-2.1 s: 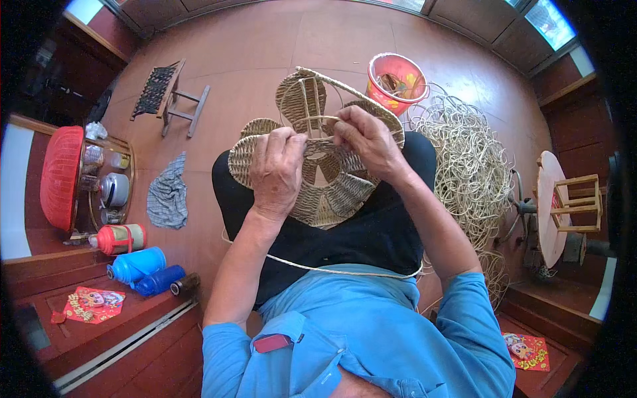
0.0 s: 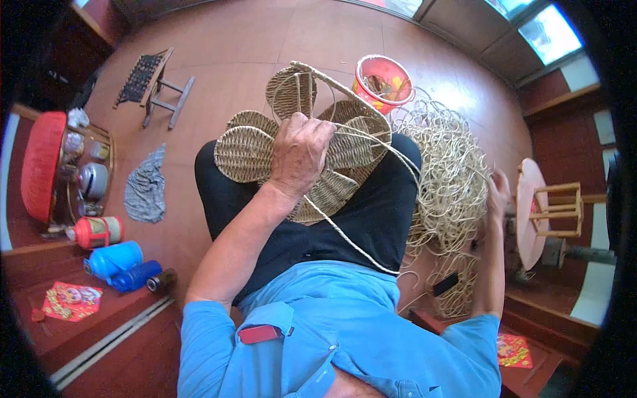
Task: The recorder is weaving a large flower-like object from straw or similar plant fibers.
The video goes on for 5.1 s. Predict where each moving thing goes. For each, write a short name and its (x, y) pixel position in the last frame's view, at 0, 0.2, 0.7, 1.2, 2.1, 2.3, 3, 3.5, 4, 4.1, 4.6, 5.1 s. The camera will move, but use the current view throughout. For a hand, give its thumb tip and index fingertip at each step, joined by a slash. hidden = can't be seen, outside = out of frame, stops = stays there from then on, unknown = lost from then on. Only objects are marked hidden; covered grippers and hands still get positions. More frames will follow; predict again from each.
woven straw flower-shaped basket: (307, 147) (314, 148) (313, 147) (305, 149) (316, 143) (315, 141) (319, 144) (314, 150) (316, 150) (312, 148) (301, 150) (311, 147)
long straw weaving strand: (393, 151) (347, 126) (402, 134) (396, 143) (359, 87) (389, 96) (414, 128) (330, 117) (249, 156) (225, 173) (297, 164) (231, 170)
left hand: (327, 135)/(330, 130) (332, 133)/(331, 128) (331, 132)/(327, 129) (329, 133)/(325, 130) (334, 132)/(327, 130) (334, 131)/(328, 128) (335, 118)/(333, 107) (293, 133)/(290, 127) (71, 262)/(78, 262) (68, 276)/(76, 276) (269, 180)/(263, 167) (105, 271)/(101, 273)
right hand: (485, 177)/(489, 170) (370, 136)/(368, 121) (489, 144)/(487, 141) (515, 166)/(519, 160) (402, 75)/(401, 71) (499, 79)/(499, 79) (504, 222)/(503, 226) (339, 149)/(341, 132) (327, 129)/(333, 125) (333, 130)/(338, 127) (332, 129)/(333, 123) (332, 124)/(336, 121)

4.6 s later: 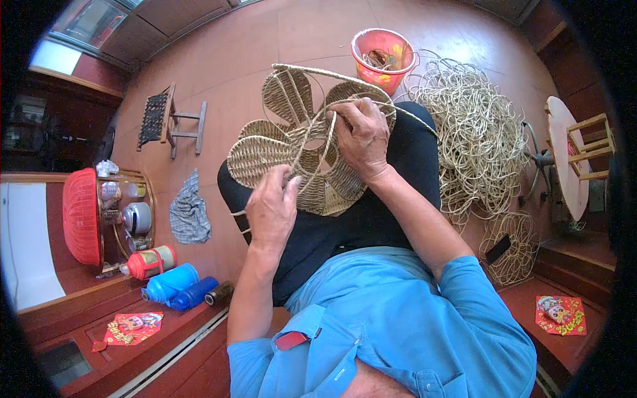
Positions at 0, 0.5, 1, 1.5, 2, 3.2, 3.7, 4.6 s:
woven straw flower-shaped basket: (311, 144) (319, 140) (312, 142) (319, 139) stops
long straw weaving strand: (311, 159) (253, 180) (295, 156) (294, 196) (298, 96) (301, 127) (278, 116) (318, 117)
left hand: (288, 180)/(279, 170) (154, 301)/(150, 304) (274, 197)/(267, 181) (232, 219)/(224, 206) (262, 94)/(277, 100) (278, 130)/(273, 129) (242, 108)/(237, 105) (294, 92)/(283, 90)
right hand: (336, 117)/(335, 110) (333, 112)/(337, 108) (329, 112)/(341, 103) (332, 112)/(342, 102) (332, 112)/(338, 109) (328, 132)/(326, 118) (325, 139)/(311, 120) (318, 137)/(316, 122)

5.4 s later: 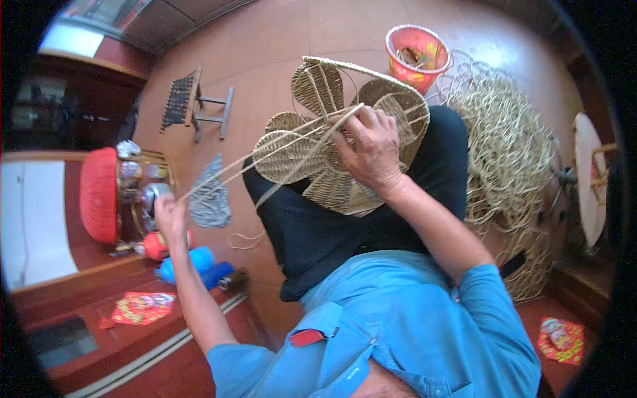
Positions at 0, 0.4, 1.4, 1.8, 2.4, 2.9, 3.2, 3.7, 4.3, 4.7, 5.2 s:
long straw weaving strand: (259, 154) (252, 165) (263, 166) (326, 165) (297, 137) (263, 192) (289, 154) (280, 150) (227, 163) (243, 223) (341, 99)
left hand: (176, 204)/(168, 200) (148, 249)/(141, 242) (139, 246)/(140, 250) (299, 140)/(290, 132) (197, 184)/(191, 182) (165, 283)/(162, 285) (277, 181)/(262, 167) (243, 178)/(242, 181) (150, 209)/(149, 213) (221, 178)/(219, 174) (363, 144)/(359, 132)
right hand: (332, 134)/(337, 128) (336, 133)/(337, 124) (312, 144)/(311, 130) (331, 165)/(337, 121) (469, 105)/(424, 98) (412, 104)/(389, 100) (354, 129)/(349, 119) (339, 129)/(334, 116) (306, 131)/(308, 116) (308, 125)/(299, 95) (371, 98)/(363, 80)

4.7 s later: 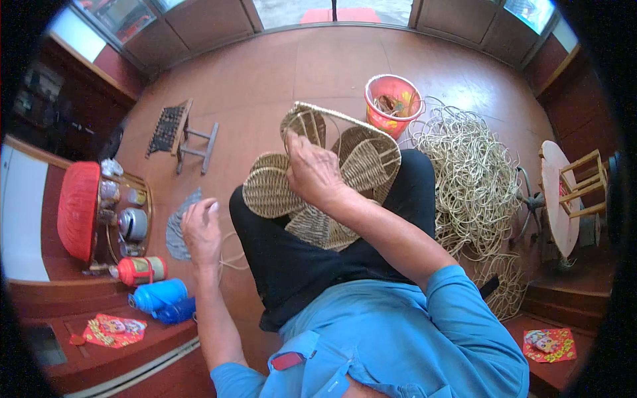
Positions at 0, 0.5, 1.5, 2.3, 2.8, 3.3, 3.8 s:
long straw weaving strand: (231, 249) (330, 142) (292, 289) (210, 228) (204, 201) (301, 284) (320, 141)
left hand: (213, 205)/(210, 201) (346, 183)/(343, 173) (149, 252)/(147, 253) (113, 304)/(114, 311) (111, 277)/(107, 277) (247, 208)/(245, 204) (309, 170)/(309, 160)
right hand: (297, 164)/(292, 136) (356, 143)/(350, 127) (518, 265)/(516, 268) (293, 172)/(300, 164) (291, 163)/(291, 145) (293, 157)/(295, 129) (341, 147)/(336, 144)

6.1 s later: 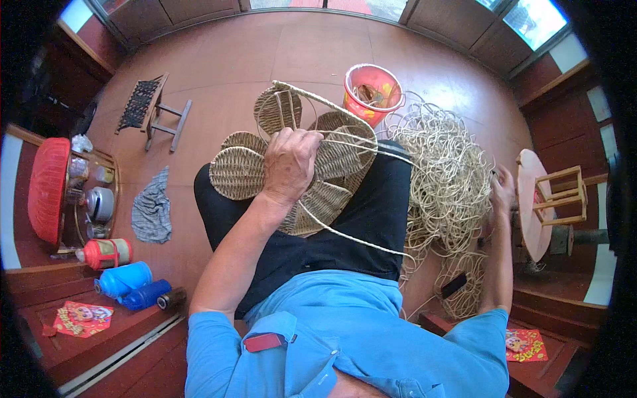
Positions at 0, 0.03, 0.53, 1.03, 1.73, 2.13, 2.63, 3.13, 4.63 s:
long straw weaving strand: (378, 149) (374, 150) (335, 135) (422, 153) (427, 196) (427, 204) (369, 166) (342, 144) (239, 194)
left hand: (318, 144)/(323, 137) (317, 144)/(321, 137) (321, 140)/(316, 135) (320, 138)/(314, 135) (321, 132)/(316, 128) (318, 132)/(314, 127) (318, 131)/(313, 111) (316, 131)/(309, 122) (141, 254)/(136, 252)
right hand: (496, 178)/(500, 170) (481, 168)/(486, 156) (356, 129)/(346, 119) (542, 206)/(546, 211) (562, 283)/(558, 293) (553, 297)/(551, 302) (499, 231)/(503, 225) (370, 171)/(370, 161) (322, 138)/(325, 134)

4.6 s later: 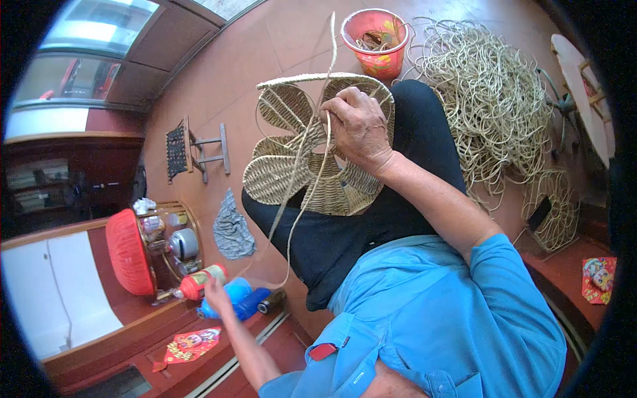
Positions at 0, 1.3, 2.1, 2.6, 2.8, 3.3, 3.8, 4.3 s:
long straw weaving strand: (287, 194) (324, 166) (324, 126) (271, 125) (242, 95) (269, 56) (283, 61) (287, 66)
left hand: (221, 277)/(216, 277) (295, 203)/(293, 194) (308, 129)/(302, 125) (227, 145)/(224, 143) (201, 112)/(200, 108) (253, 85)/(248, 86) (284, 125)/(270, 119) (300, 114)/(286, 114)
right hand: (335, 113)/(335, 109) (328, 111)/(337, 118) (335, 133)/(335, 119) (331, 140)/(316, 126) (327, 147)/(312, 125) (328, 152)/(313, 122) (329, 146)/(314, 122) (327, 147)/(320, 124)

